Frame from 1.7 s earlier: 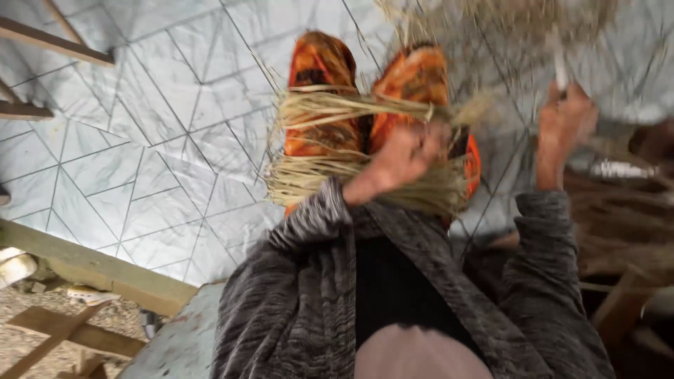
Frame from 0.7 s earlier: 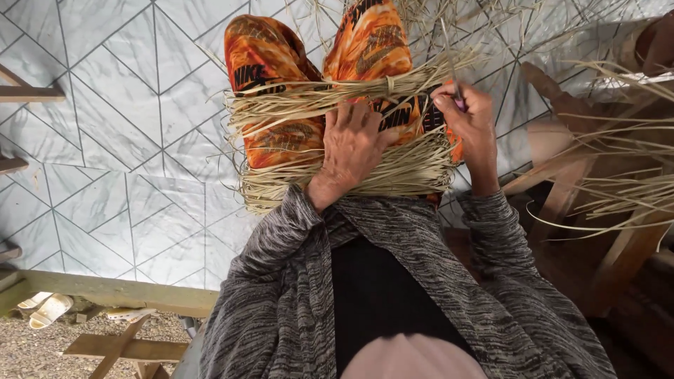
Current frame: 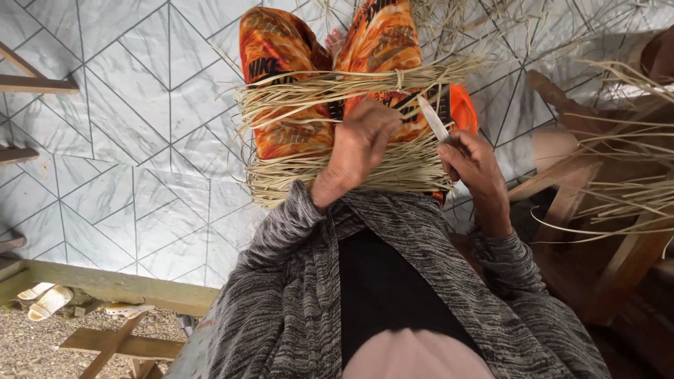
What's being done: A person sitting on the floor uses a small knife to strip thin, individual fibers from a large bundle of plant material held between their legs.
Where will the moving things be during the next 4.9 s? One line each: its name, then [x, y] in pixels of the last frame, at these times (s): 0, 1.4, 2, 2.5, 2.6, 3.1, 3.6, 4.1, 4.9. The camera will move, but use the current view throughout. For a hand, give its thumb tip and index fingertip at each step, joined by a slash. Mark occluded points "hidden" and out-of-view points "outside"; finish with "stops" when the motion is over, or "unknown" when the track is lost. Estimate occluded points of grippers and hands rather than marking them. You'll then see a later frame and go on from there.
small knife with purple handle: [440, 132] [466, 109] [495, 102] [630, 148] [616, 119] [411, 89] [434, 111] [483, 86] [499, 69]
long thin plant fiber strip: [405, 108] [382, 117] [328, 106] [146, 220] [166, 212] [367, 132] [403, 106] [375, 81] [406, 18]
left hand: [397, 121]/[403, 118] [299, 125]/[308, 127] [148, 109]/[153, 117] [25, 173]/[20, 170] [30, 162]/[26, 156] [403, 97]/[400, 109] [394, 106]/[402, 117] [265, 107]/[269, 108] [96, 7]/[84, 4]
right hand: [441, 145]/[446, 160] [479, 97]/[468, 128] [509, 100]/[493, 127] outside/[661, 130] [647, 99]/[617, 116] [416, 90]/[414, 113] [430, 91]/[432, 124] [495, 68]/[482, 100] [500, 61]/[496, 76]

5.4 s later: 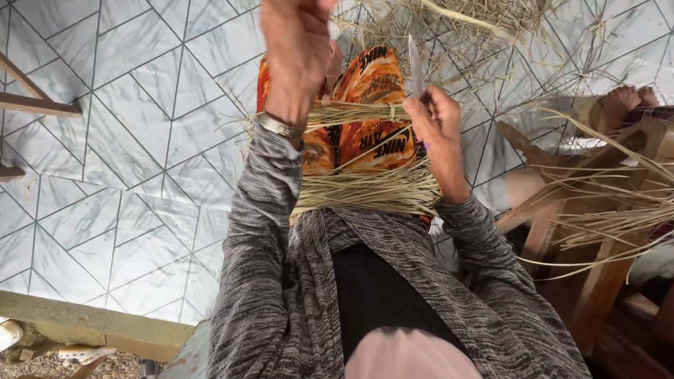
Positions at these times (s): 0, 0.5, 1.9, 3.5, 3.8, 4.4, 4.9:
small knife with purple handle: [419, 89] [472, 73] [441, 89] [602, 149] [492, 125] [396, 112] [391, 117]
long thin plant fiber strip: [432, 8] [427, 43] [398, 64] hidden [360, 37] [382, 150] [373, 135]
left hand: outside [384, 38]/[383, 38] [339, 35]/[335, 43] [143, 6]/[142, 18] [204, 22]/[223, 15] [379, 145]/[384, 142] [364, 112]/[367, 112]
right hand: [407, 103]/[411, 106] [487, 60]/[464, 73] [457, 76]/[441, 99] [627, 145]/[604, 120] [487, 104]/[486, 115] [382, 118]/[373, 118] [379, 124]/[375, 130]

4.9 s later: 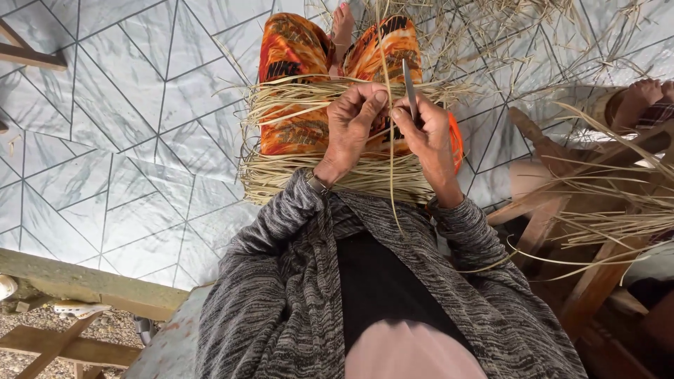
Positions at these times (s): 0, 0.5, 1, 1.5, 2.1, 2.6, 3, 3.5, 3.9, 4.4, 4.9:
small knife with purple handle: [412, 103] [407, 106] [414, 114] [426, 136] [443, 109] [454, 102] [458, 97] [475, 88] [464, 100] [476, 92] [483, 85]
long thin plant fiber strip: [391, 121] [382, 132] [402, 134] [409, 137] [405, 119] [420, 110] [429, 105] [440, 105] [437, 105] [444, 111] [445, 113]
left hand: [382, 96]/[385, 95] [395, 98]/[397, 92] [406, 100]/[409, 97] [410, 76]/[409, 74] [414, 98]/[424, 104] [428, 104]/[429, 119] [435, 109]/[436, 129] [440, 115]/[439, 130] [438, 109]/[439, 128] [444, 119]/[439, 134] [442, 131]/[441, 137]
right hand: [398, 110]/[393, 116] [393, 109]/[400, 127] [405, 115]/[408, 130] [410, 139]/[412, 151] [433, 98]/[426, 94] [434, 96]/[431, 99] [436, 102]/[438, 101] [448, 96]/[445, 94] [436, 103]/[438, 104] [452, 103]/[450, 105] [456, 95]/[457, 96]

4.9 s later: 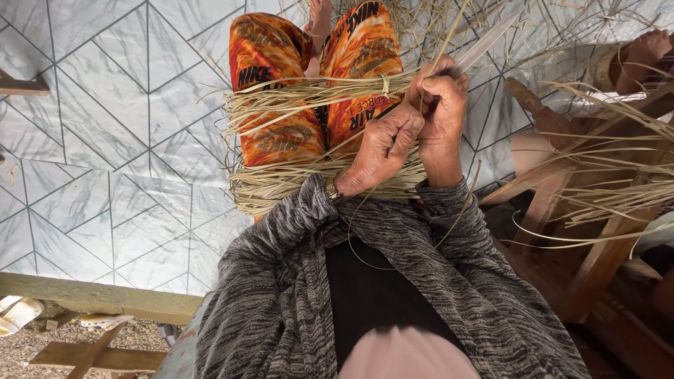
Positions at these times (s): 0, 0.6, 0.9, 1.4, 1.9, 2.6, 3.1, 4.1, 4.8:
small knife with purple handle: [458, 67] [480, 49] [501, 31] [410, 105] [398, 121] [487, 65] [550, 56] [419, 102] [442, 82]
long thin plant fiber strip: [420, 103] [429, 118] [425, 118] [376, 104] [391, 113] [389, 105] [395, 74] [357, 110] outside
left hand: [419, 124]/[419, 130] [417, 153]/[418, 159] [403, 159]/[399, 167] [367, 111]/[381, 121] [380, 128]/[394, 133] [326, 139]/[329, 145] [282, 116]/[283, 124] [323, 116]/[329, 130] [403, 94]/[406, 80]
right hand: [430, 82]/[432, 83] [475, 29]/[478, 26] [504, 2]/[504, 6] [406, 112]/[406, 116] [386, 113]/[402, 138] [491, 54]/[486, 82] [580, 25]/[555, 50] [401, 109]/[402, 111] [411, 80]/[402, 83]

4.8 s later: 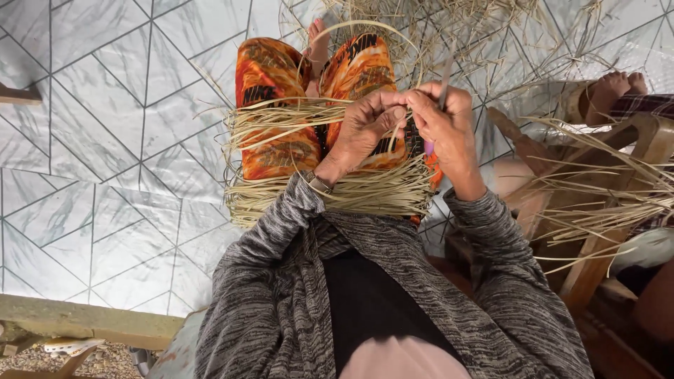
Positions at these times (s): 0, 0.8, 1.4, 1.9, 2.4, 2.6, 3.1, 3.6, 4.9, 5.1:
small knife with purple handle: [439, 100] [446, 100] [443, 97] [435, 93] [430, 90] [430, 90] [429, 87] [430, 83] [384, 110] [409, 115]
long thin plant fiber strip: [379, 25] [366, 43] [364, 30] [354, 23] [350, 26] [348, 27] [346, 28] [350, 30] [370, 40] [375, 20]
left hand: [403, 110]/[406, 98] [410, 125]/[416, 132] [413, 156]/[417, 157] [410, 171]/[411, 170] [414, 173]/[412, 174] [413, 178]/[414, 176] [417, 182]/[415, 181] [422, 188]/[418, 190] [371, 125]/[368, 143] [383, 156]/[364, 165]
right hand: [412, 97]/[403, 100] [418, 107]/[417, 108] [415, 113]/[417, 114] [412, 105]/[411, 112] [409, 102]/[412, 109] [408, 103]/[410, 105] [404, 99]/[406, 104] [408, 93]/[406, 99] [380, 114]/[394, 138] [403, 121]/[425, 146]

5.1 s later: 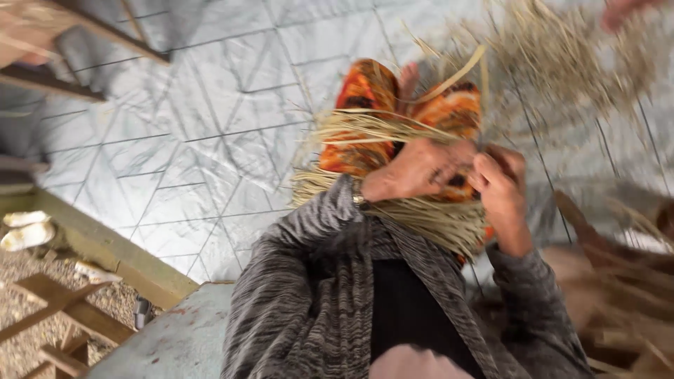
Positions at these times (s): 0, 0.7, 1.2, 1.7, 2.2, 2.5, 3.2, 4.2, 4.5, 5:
small knife with purple handle: [482, 153] [517, 143] [535, 119] [566, 137] [436, 149] [397, 147] [436, 86] [450, 85] [427, 126] [406, 253]
long thin plant fiber strip: [481, 68] [465, 125] [410, 108] [401, 99] [390, 88] [381, 79] [475, 110] [492, 73] [456, 111] [401, 139]
left hand: [457, 176]/[437, 180] [332, 139]/[338, 142] [174, 147]/[183, 140] [97, 157]/[92, 152] [192, 62]/[184, 61] [360, 71]/[358, 63] [420, 78]/[421, 77] [438, 66]/[434, 70] [440, 29]/[433, 38] outside
right hand: [476, 156]/[489, 183] [538, 112]/[524, 146] [554, 97]/[539, 126] [613, 88]/[596, 124] [426, 151]/[430, 157] [383, 133]/[386, 135] [427, 88]/[422, 106] [432, 87]/[436, 72] [411, 131]/[420, 139] [374, 269]/[402, 268]

